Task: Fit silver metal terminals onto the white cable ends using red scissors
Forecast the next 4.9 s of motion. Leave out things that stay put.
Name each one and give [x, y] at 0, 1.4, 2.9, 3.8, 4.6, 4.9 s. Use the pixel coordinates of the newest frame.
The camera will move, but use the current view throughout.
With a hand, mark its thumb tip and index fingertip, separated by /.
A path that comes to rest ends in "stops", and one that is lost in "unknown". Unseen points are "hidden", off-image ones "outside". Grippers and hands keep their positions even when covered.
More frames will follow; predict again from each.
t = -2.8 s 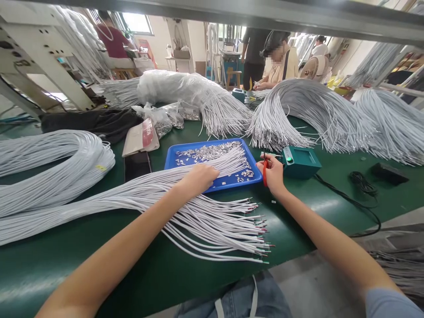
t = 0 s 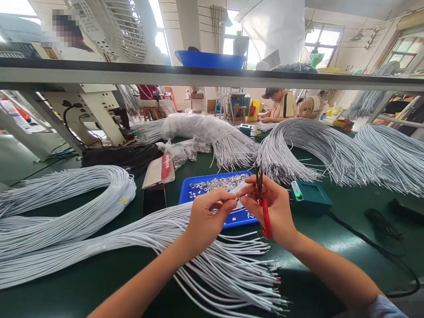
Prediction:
red scissors: [263, 205] [248, 214] [259, 204] [263, 209] [257, 211] [261, 214]
white cable: [235, 198] [223, 201] [233, 201] [237, 205] stops
left hand: [235, 202]/[239, 204] [226, 201]/[231, 203] [232, 203]/[233, 207] [237, 206]/[235, 210] [241, 207]/[240, 218] [242, 206]/[239, 210]
right hand: [239, 205]/[245, 185] [234, 210]/[229, 193] [240, 200]/[239, 188] [241, 205]/[242, 190] [240, 206]/[241, 196] [240, 206]/[241, 196]

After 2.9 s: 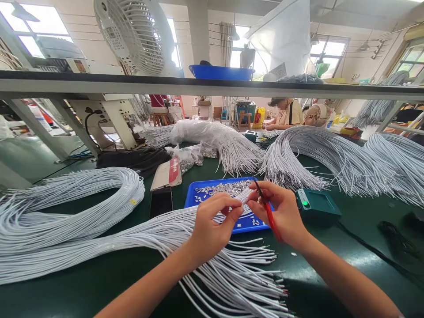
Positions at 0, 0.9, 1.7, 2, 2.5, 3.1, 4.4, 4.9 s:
red scissors: [267, 208] [270, 214] [265, 215] [269, 218] [264, 218] [269, 213] [263, 188] hidden
left hand: [240, 207]/[241, 211] [244, 210]/[243, 215] [249, 211]/[247, 223] [250, 210]/[247, 214] [249, 209]/[246, 215] [248, 207]/[247, 218] [227, 224]/[229, 226] [239, 220]/[234, 225]
right hand: [248, 204]/[247, 192] [249, 209]/[250, 195] [247, 210]/[249, 200] [248, 210]/[250, 200] [248, 212]/[247, 200] [251, 210]/[249, 199] [256, 185]/[253, 179] unknown

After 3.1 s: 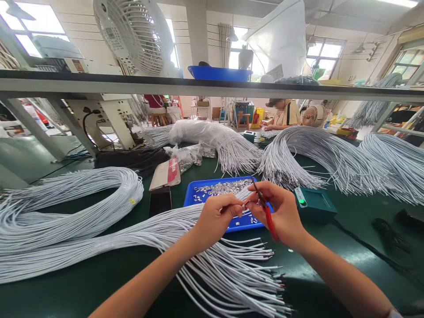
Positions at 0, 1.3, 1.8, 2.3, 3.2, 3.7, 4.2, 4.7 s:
red scissors: [266, 209] [261, 187] hidden hidden [266, 198] [264, 201] [259, 203] [251, 208]
white cable: hidden hidden [242, 210] [254, 210] [243, 193] [242, 197] [234, 189] [231, 193]
left hand: [246, 204]/[245, 215] [226, 222]/[227, 225] [237, 218]/[232, 223] [254, 217]/[250, 225] [242, 202]/[246, 203] [244, 203]/[245, 205] [235, 194]/[238, 196] [235, 197]/[239, 200]
right hand: [248, 206]/[247, 196] [253, 184]/[251, 178] unknown

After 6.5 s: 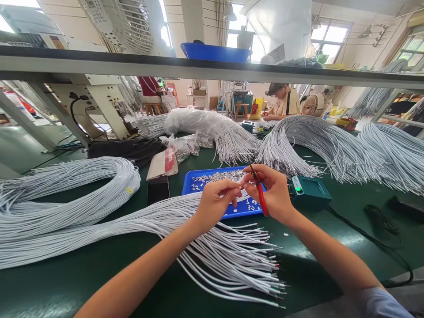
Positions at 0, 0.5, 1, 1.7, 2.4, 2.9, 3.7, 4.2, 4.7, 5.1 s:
red scissors: [260, 192] [262, 189] [258, 192] [256, 180] [257, 177] [279, 162] [269, 187] [270, 187] [252, 198] [252, 201]
white cable: [240, 187] [238, 184] [239, 187] [262, 239] hidden hidden hidden hidden hidden hidden
white cable: hidden hidden hidden hidden hidden [241, 194] [241, 186] [239, 183] [232, 183] [233, 186]
left hand: [245, 189]/[242, 195] [244, 187]/[240, 190] [241, 188]/[238, 191] [263, 245]/[265, 249] [217, 196]/[220, 201] [243, 191]/[236, 204] [238, 191]/[246, 195] [240, 190]/[245, 192] [233, 186]/[240, 191] [235, 189]/[241, 193]
right hand: [245, 186]/[243, 175] [244, 184]/[243, 174] [245, 185]/[242, 177] [257, 178]/[249, 174] [252, 174]/[247, 169] [262, 156]/[263, 150] [243, 193]/[250, 175] [247, 186]/[248, 173] [240, 196]/[234, 184] [241, 199]/[232, 184]

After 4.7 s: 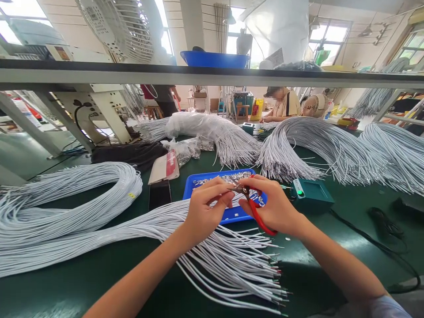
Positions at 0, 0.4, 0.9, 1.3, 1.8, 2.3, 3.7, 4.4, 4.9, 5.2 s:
red scissors: [252, 204] [253, 207] [266, 197] [272, 204] [262, 209] [263, 217] [257, 207] [263, 191] [255, 199] [252, 202]
white cable: [232, 189] [233, 192] [218, 180] [241, 199] [242, 201] [242, 201] [240, 201] [237, 191] [231, 187] [231, 191]
left hand: [234, 193]/[240, 197] [235, 196]/[241, 199] [222, 184]/[225, 185] [243, 204]/[242, 207] [249, 203]/[242, 208] [245, 198]/[236, 203] [242, 199]/[237, 207] [240, 192]/[242, 195] [232, 190]/[238, 193] [234, 193]/[242, 195]
right hand: [240, 202]/[234, 190] [241, 205]/[232, 190] [249, 189]/[245, 181] [249, 199]/[251, 187] [247, 202]/[248, 194] [247, 205]/[248, 196] [244, 202]/[243, 193] [249, 189]/[249, 179] [244, 196]/[238, 184] [245, 201]/[235, 186]

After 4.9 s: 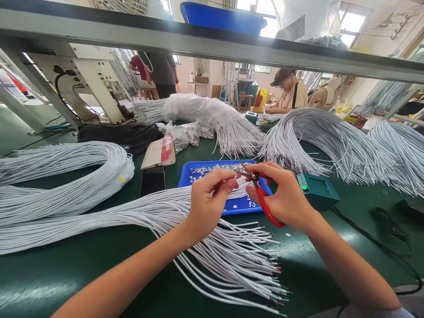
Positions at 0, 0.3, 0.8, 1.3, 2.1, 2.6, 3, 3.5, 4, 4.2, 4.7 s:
red scissors: [260, 192] [257, 194] [257, 196] [273, 185] [270, 193] [270, 194] [268, 194] [272, 193] [277, 181] [276, 185] [271, 188]
white cable: [234, 177] [234, 181] [235, 182] [243, 185] [246, 186] [247, 188] [247, 190] [247, 190] [246, 188] [246, 189] [244, 186]
left hand: [235, 180]/[242, 183] [237, 183]/[246, 186] [237, 185]/[244, 189] [244, 190]/[244, 190] [247, 190]/[246, 193] [249, 191]/[248, 196] [249, 192]/[247, 199] [247, 193]/[245, 198] [244, 190]/[249, 199] [242, 190]/[247, 201] [245, 189]/[245, 192]
right hand: [248, 188]/[242, 173] [248, 193]/[238, 176] [249, 195]/[238, 176] [252, 182]/[253, 168] [250, 189]/[250, 175] [250, 188]/[250, 174] [252, 191]/[250, 177] [254, 196]/[251, 179] [254, 185]/[257, 172] [252, 188]/[257, 176] [250, 188]/[252, 175]

